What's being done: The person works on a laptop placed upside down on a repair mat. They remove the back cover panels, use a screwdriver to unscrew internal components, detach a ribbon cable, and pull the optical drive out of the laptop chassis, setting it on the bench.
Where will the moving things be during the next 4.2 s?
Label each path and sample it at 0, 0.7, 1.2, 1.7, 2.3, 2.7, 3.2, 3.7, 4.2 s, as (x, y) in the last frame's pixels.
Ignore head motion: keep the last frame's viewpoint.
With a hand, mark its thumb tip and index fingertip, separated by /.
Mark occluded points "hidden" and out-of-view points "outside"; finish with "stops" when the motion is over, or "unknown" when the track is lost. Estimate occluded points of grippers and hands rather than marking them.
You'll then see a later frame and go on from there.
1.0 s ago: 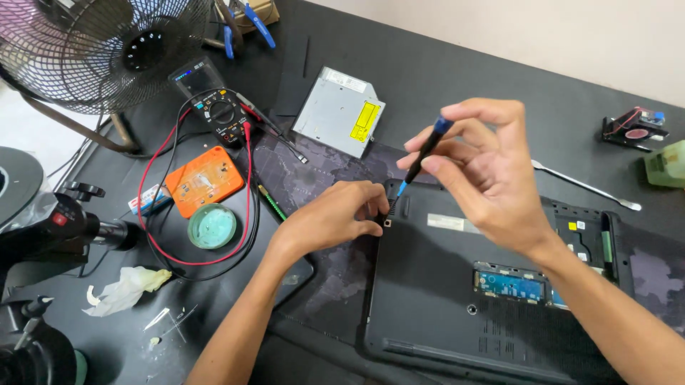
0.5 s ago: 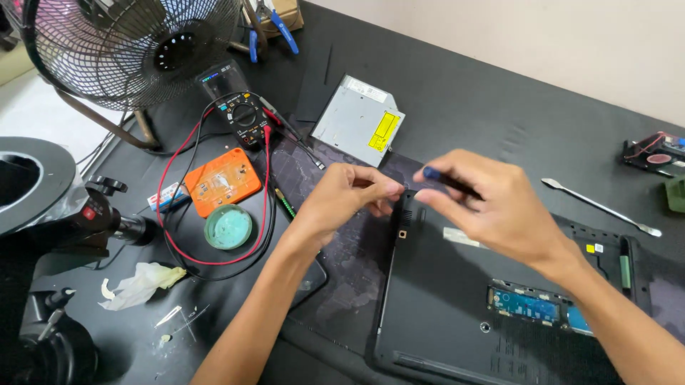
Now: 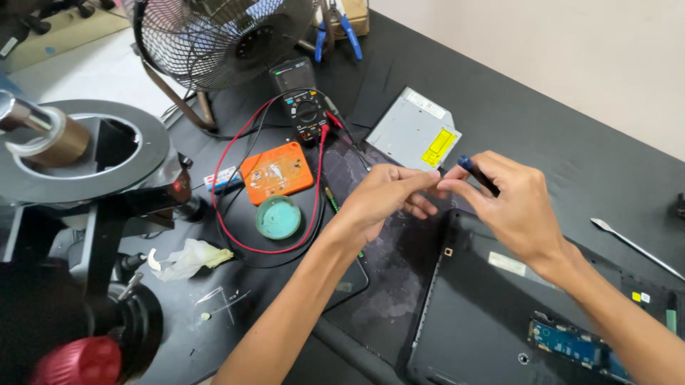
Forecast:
blue and black precision screwdriver: (479, 176) (320, 143) (643, 197) outside outside outside outside outside outside
black laptop: (551, 334) (551, 334) (551, 334) (550, 344) (539, 352) stops
left hand: (433, 176)/(441, 189) (291, 126)/(279, 136) (383, 156)/(373, 148) (657, 310)/(664, 298) (653, 291)/(665, 294) (665, 291)/(673, 293) outside outside outside
right hand: (448, 186)/(453, 178) (312, 152)/(310, 145) (617, 208)/(608, 196) outside outside outside outside outside outside

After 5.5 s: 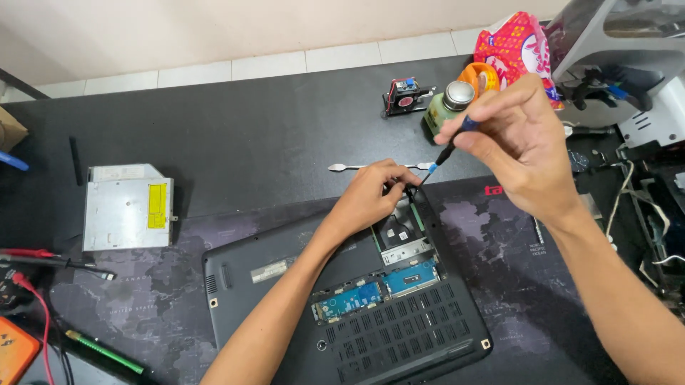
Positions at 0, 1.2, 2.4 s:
blue and black precision screwdriver: (445, 153) (444, 139) (394, 176)
left hand: (404, 185)/(418, 181) (407, 190)/(418, 182) (361, 181)/(378, 182)
right hand: (458, 141)/(486, 116) (449, 142)/(474, 101) (366, 194)/(368, 175)

